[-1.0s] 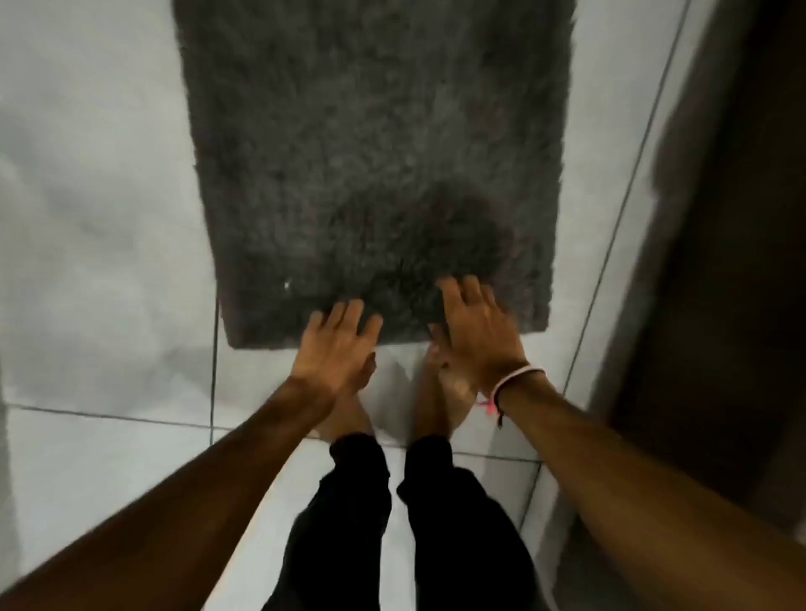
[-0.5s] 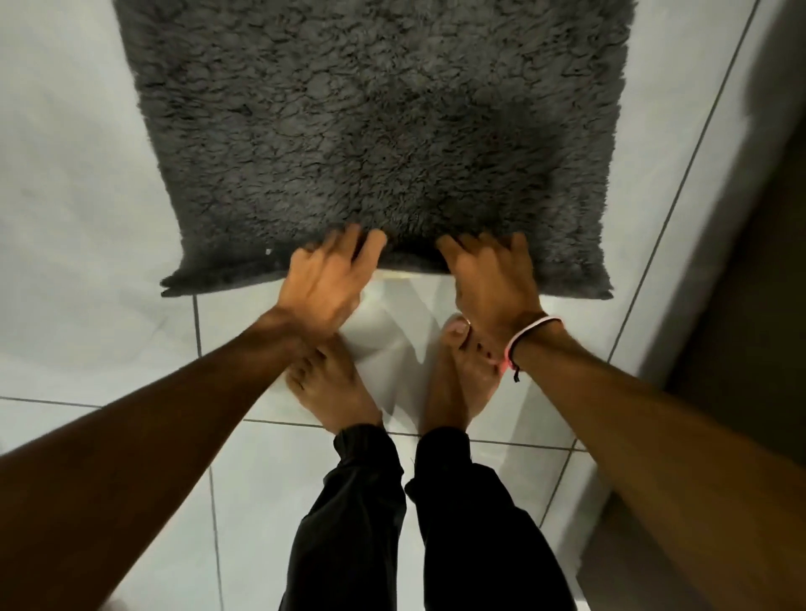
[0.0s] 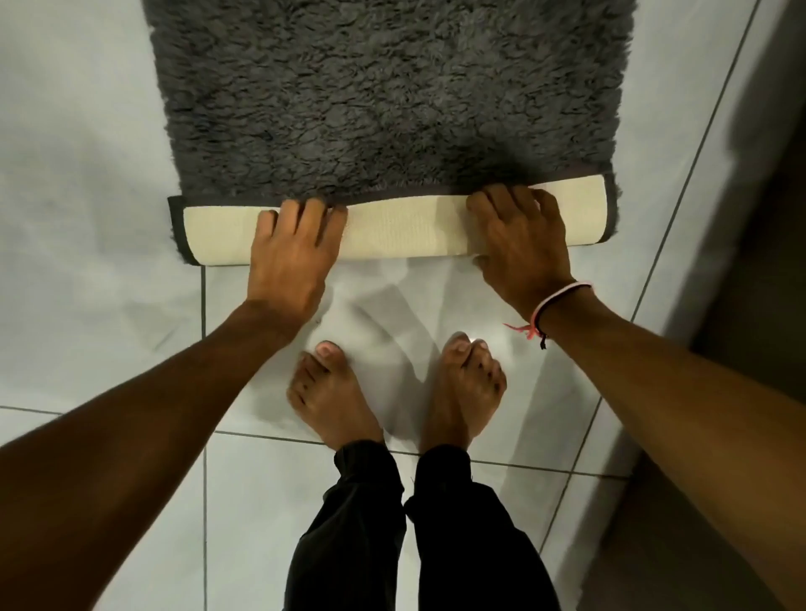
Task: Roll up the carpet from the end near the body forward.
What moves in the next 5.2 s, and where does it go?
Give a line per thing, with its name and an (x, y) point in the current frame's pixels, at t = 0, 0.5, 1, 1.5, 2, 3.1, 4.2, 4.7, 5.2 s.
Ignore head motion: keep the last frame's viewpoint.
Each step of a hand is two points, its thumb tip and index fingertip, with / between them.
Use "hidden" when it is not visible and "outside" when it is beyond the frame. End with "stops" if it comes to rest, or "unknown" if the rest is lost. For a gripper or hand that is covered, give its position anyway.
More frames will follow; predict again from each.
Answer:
gray shaggy carpet with cream backing: (390, 126) (388, 110) (387, 121) (384, 71) (384, 20) (365, 145) (357, 26) outside outside
left hand: (312, 265)/(325, 207) (307, 280)/(331, 231) (321, 293)/(316, 189) (291, 211)/(272, 128) (299, 146)/(279, 24) (344, 251)/(285, 162) (278, 125)/outside (308, 131)/outside (294, 88)/outside
right hand: (472, 254)/(477, 200) (484, 281)/(476, 248) (432, 277)/(485, 210) (466, 149)/(479, 121) (467, 137)/(460, 7) (406, 252)/(458, 172) (407, 24)/outside outside outside

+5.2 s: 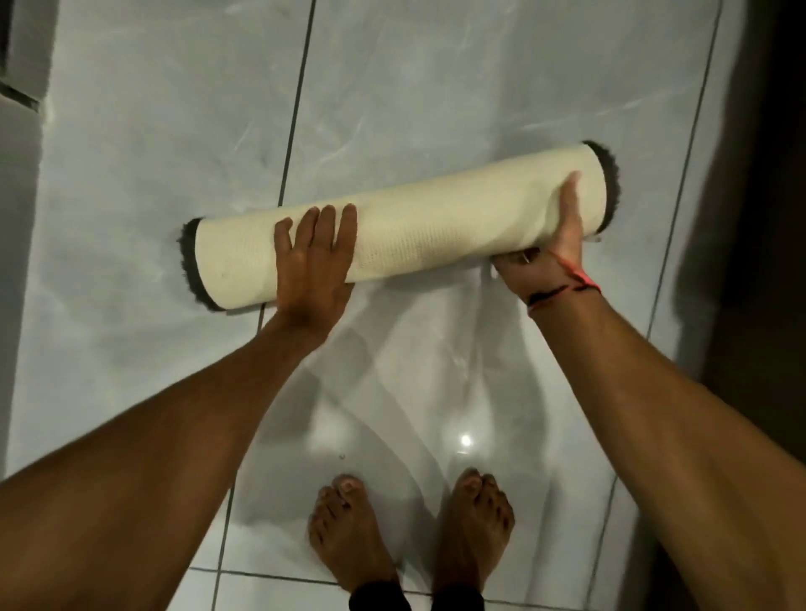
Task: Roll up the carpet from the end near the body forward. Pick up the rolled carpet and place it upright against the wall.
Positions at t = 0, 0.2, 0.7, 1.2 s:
gray shaggy carpet with cream backing: (401, 229) (412, 151) hidden hidden
left hand: (344, 282)/(341, 210) (349, 285)/(308, 185) unknown
right hand: (568, 175)/(536, 199) (537, 64)/(573, 100) unknown

